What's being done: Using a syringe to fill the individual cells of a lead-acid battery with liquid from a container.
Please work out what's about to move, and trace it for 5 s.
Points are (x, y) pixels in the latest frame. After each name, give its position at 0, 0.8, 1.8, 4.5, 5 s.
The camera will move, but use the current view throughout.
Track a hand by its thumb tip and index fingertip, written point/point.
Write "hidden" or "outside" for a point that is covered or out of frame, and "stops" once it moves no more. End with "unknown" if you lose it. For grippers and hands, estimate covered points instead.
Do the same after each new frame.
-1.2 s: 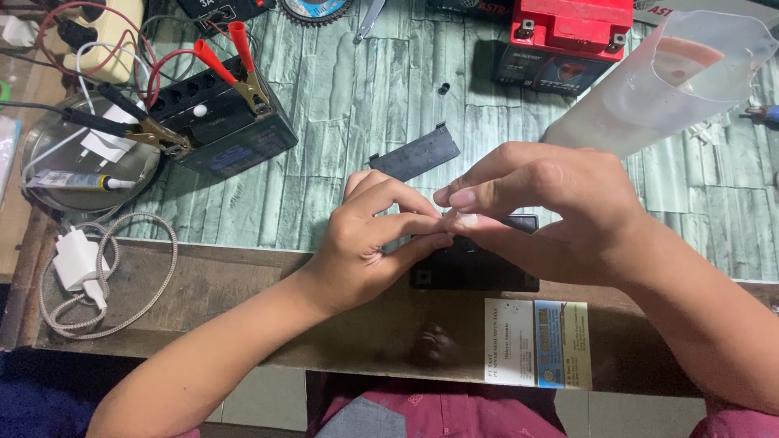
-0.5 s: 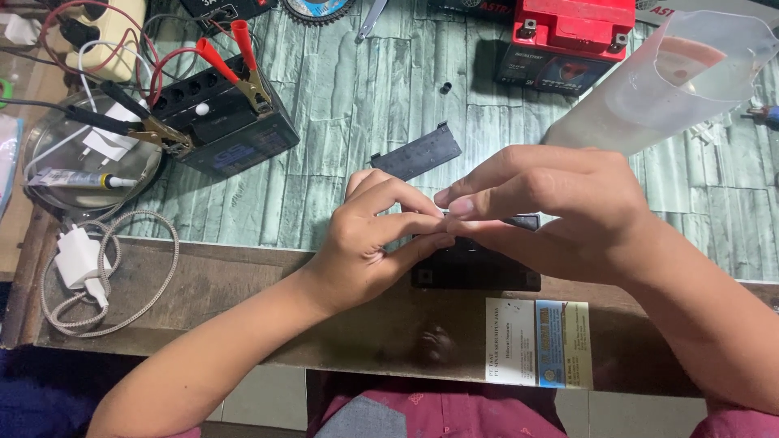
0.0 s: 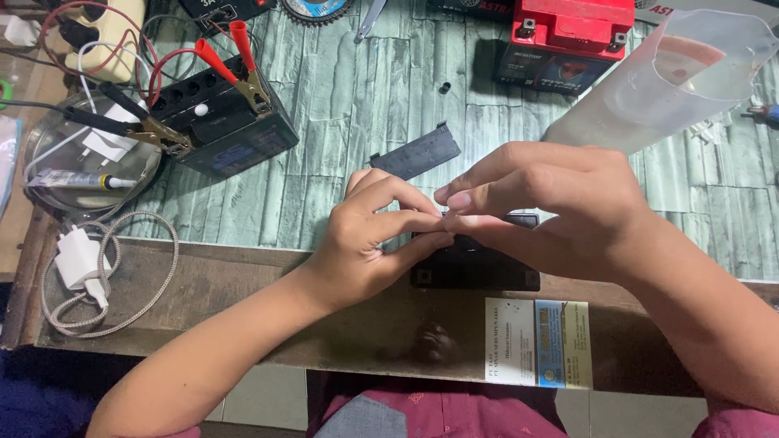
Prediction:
small clear plastic syringe: (448, 212) (470, 206) (522, 179) hidden hidden
left hand: (448, 235)/(446, 229) (398, 214)/(432, 198) (405, 208)/(432, 214) (420, 203)/(422, 191) (546, 163)/(497, 202)
right hand: (458, 228)/(471, 210) (464, 212)/(485, 187) (510, 175)/(574, 114) unknown

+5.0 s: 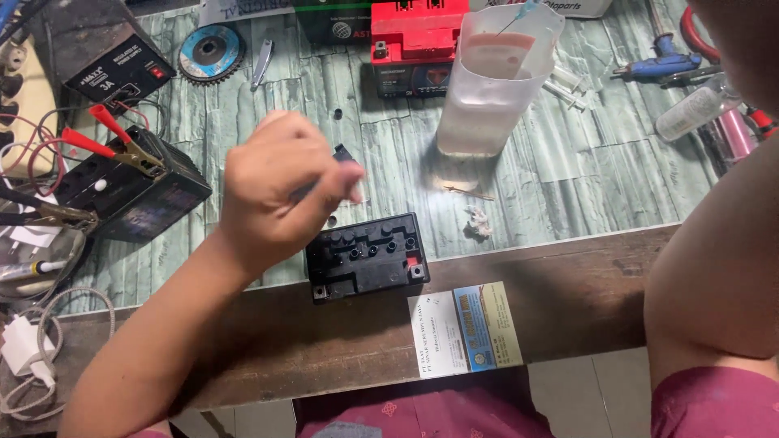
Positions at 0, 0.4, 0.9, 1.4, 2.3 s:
small clear plastic syringe: hidden hidden (529, 20) (530, 31) (525, 39)
left hand: (352, 171)/(344, 212) (517, 43)/(522, 0) (534, 44)/(516, 39) (534, 52)/(524, 50) (522, 67)/(495, 65)

